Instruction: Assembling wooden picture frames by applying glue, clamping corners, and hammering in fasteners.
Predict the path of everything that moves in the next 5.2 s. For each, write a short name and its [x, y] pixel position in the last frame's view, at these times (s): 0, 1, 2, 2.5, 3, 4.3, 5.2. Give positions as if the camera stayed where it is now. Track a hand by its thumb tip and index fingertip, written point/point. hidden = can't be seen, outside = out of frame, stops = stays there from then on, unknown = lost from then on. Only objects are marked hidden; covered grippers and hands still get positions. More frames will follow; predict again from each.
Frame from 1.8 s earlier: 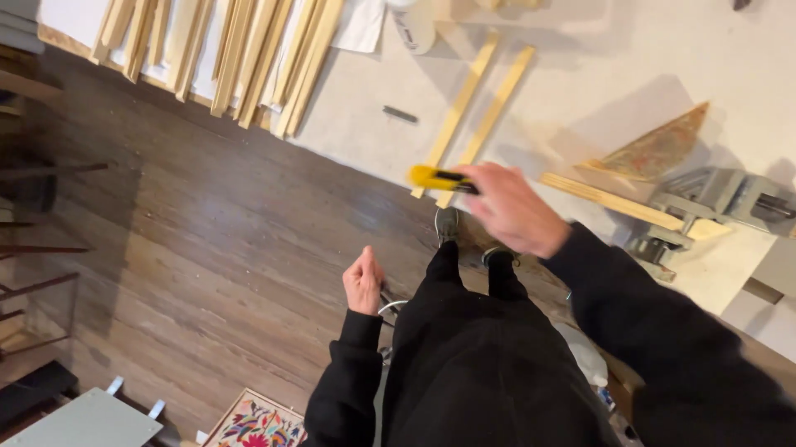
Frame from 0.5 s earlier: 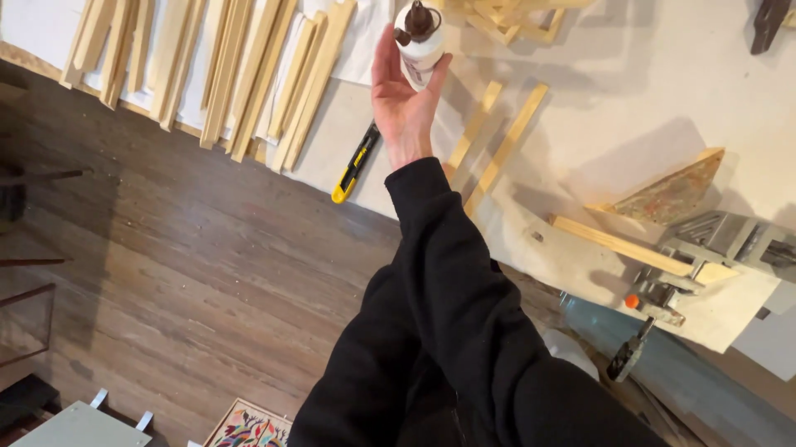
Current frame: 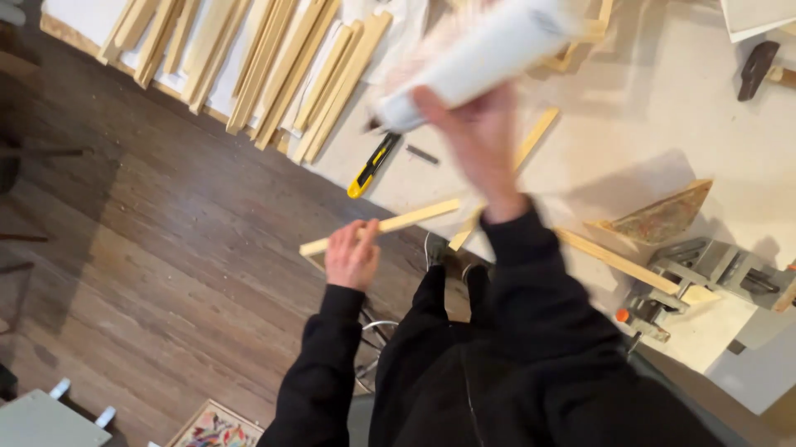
white glue bottle with brown nozzle: [479, 62] [737, 202] [728, 201] [733, 204] [702, 216] [523, 179] [528, 173]
L-shaped wooden frame half: [386, 226] [315, 277] [329, 277] [331, 276] [355, 277] [420, 254] [421, 253]
left hand: [372, 244]/[376, 218] [411, 256]/[384, 269] [434, 260]/[407, 269] [437, 260]/[408, 271] [455, 257]/[432, 258] [511, 247]/[497, 239] [512, 246]/[496, 239]
right hand: [423, 103]/[439, 69] [676, 226]/[691, 180] [678, 219]/[685, 188] [682, 226]/[683, 201] [700, 241]/[787, 188] [510, 211]/[570, 143] [515, 207]/[578, 140]

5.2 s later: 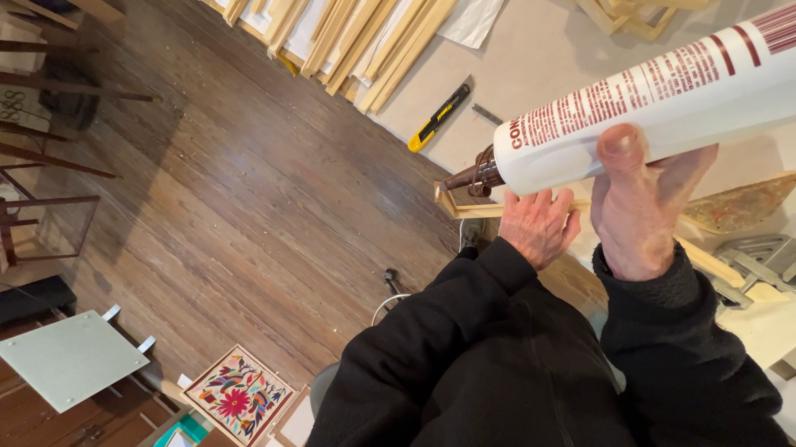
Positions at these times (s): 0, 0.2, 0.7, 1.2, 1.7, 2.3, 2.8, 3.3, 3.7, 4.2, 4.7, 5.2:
white glue bottle with brown nozzle: [644, 106] [648, 105] outside outside outside outside [777, 229] [772, 205] [773, 206] [775, 206] [774, 203] [632, 219]
L-shaped wooden frame half: [478, 211] [477, 212] [451, 176] [480, 157] [481, 157] [491, 144] stops
L-shaped wooden frame half: [578, 142] [578, 142] [578, 142] [578, 142] [578, 142] [521, 189] [367, 256] [377, 263] [375, 261] [373, 260] [375, 261] [457, 259]
left hand: [576, 215]/[560, 206] [573, 214]/[557, 209] [508, 149]/[508, 142] [533, 129]/[533, 111] [533, 131]/[538, 105] [501, 207]/[514, 186] [423, 243]/[425, 236] [460, 254]/[457, 248] [459, 253]/[459, 249] [462, 252]/[460, 247] [465, 252]/[462, 248] [549, 264]/[545, 238]
right hand: [619, 144]/[691, 91] [623, 143]/[687, 95] outside outside outside outside [773, 243]/[784, 211] [740, 229]/[761, 191] [748, 232]/[788, 192] [753, 230]/[795, 194] [748, 224]/outside [700, 228]/[677, 180]

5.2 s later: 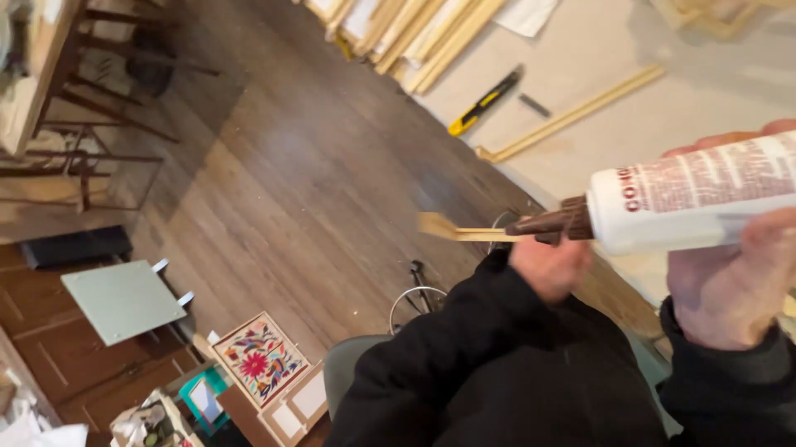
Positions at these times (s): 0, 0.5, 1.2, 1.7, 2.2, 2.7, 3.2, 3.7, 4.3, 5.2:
white glue bottle with brown nozzle: [690, 194] [662, 176] [665, 172] [668, 171] [685, 140] outside outside outside stops
L-shaped wooden frame half: [485, 235] [468, 227] [472, 228] [492, 233] [513, 228] [427, 239] [378, 239] [360, 204] [488, 251] [503, 289]
left hand: [582, 252]/[582, 225] [608, 251]/[618, 211] [610, 255]/[618, 211] [610, 256]/[620, 211] [605, 247]/[598, 234] [501, 238]/[496, 230] [452, 233]/[447, 218] [453, 224]/[457, 198] [569, 303]/[590, 276] [590, 340]/[609, 315]
right hand: [769, 210]/[749, 160] [673, 209]/[721, 156] [667, 210]/[731, 160] [674, 211]/[731, 158] [675, 178]/[734, 132] [604, 32]/outside [603, 16]/[605, 5] [638, 200]/[619, 179] [769, 416]/[774, 371] outside/[794, 425]

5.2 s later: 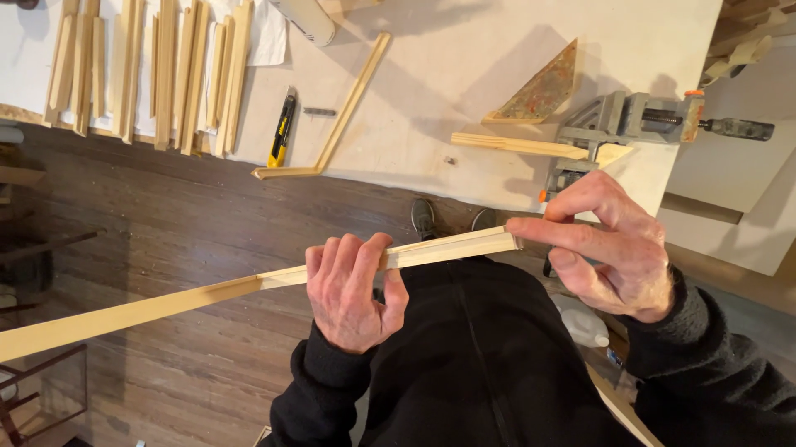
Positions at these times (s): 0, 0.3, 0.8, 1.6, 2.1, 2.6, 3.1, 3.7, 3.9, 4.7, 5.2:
L-shaped wooden frame half: [281, 278] [281, 277] [282, 274] [280, 274] [281, 273] [269, 279] [263, 309] [292, 242] [334, 254] [308, 268] [309, 267]
left hand: [393, 269]/[386, 240] [393, 270]/[385, 239] [394, 267]/[388, 236] [394, 264]/[385, 234] [395, 263]/[388, 234] [382, 268]/[375, 235] [24, 330]/[119, 302] [440, 258]/[447, 224] [437, 234]/[464, 181] [410, 254]/[445, 216] [411, 257]/[445, 218]
right hand: [547, 246]/[523, 224] [550, 238]/[528, 221] [544, 242]/[522, 221] [555, 241]/[532, 222] [566, 244]/[539, 223] [603, 236]/[572, 232] [472, 161]/[470, 101] [462, 207]/[502, 108] [459, 225]/[502, 127] [538, 229]/[525, 210] [544, 231]/[528, 213]

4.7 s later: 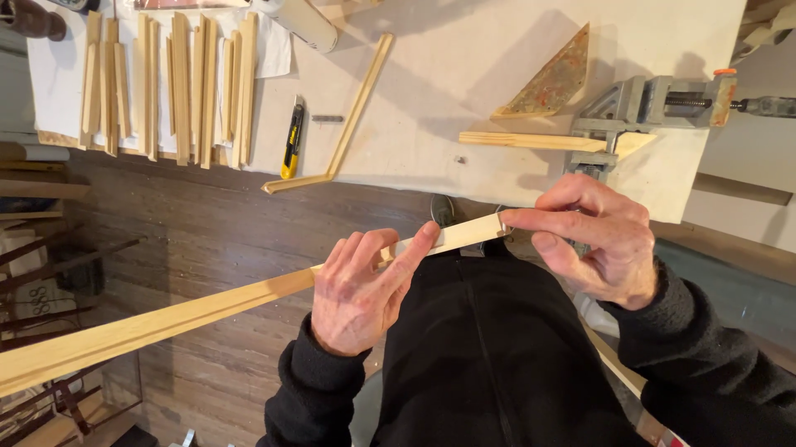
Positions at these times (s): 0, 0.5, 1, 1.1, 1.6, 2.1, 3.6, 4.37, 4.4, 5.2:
L-shaped wooden frame half: [298, 281] [300, 278] [298, 282] [296, 283] [299, 287] [296, 288] [293, 289] [295, 287] [296, 286] [458, 210]
left hand: [404, 263]/[434, 225] [404, 266]/[432, 227] [405, 268]/[434, 229] [407, 266]/[435, 228] [407, 268]/[435, 230] [410, 267]/[435, 232] [410, 263]/[435, 227] [412, 263]/[437, 225] [412, 262]/[438, 225] [542, 270]/[591, 287]
right hand: [534, 234]/[519, 215] [538, 237]/[521, 219] [534, 237]/[518, 219] [544, 228]/[526, 205] [542, 247]/[527, 227] [539, 238]/[521, 222] [538, 252]/[523, 232] [568, 240]/[546, 226] [574, 236]/[549, 223] [489, 214]/[473, 155]

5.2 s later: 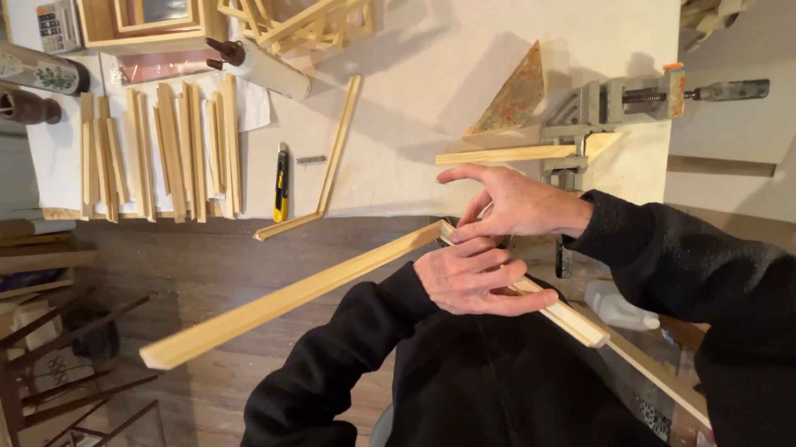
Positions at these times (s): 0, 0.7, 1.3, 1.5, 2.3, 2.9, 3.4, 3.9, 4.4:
L-shaped wooden frame half: [328, 183] [333, 221] [329, 212] [325, 224] [252, 290] [249, 295] stops
L-shaped wooden frame half: [410, 242] [651, 24] [622, 15] [621, 16] [537, 40] stops
left hand: [513, 285]/[555, 299] [387, 139]/[357, 107] [371, 156]/[368, 130] [378, 180]/[374, 155] [363, 276]/[369, 244] [362, 283]/[371, 251] stops
right hand: [456, 235]/[438, 179] [657, 39]/outside [637, 33]/[660, 12] [636, 28]/outside [465, 246]/[441, 230] [471, 249]/[450, 232] [467, 247]/[444, 232] [473, 249]/[451, 235] [483, 258]/[462, 242]

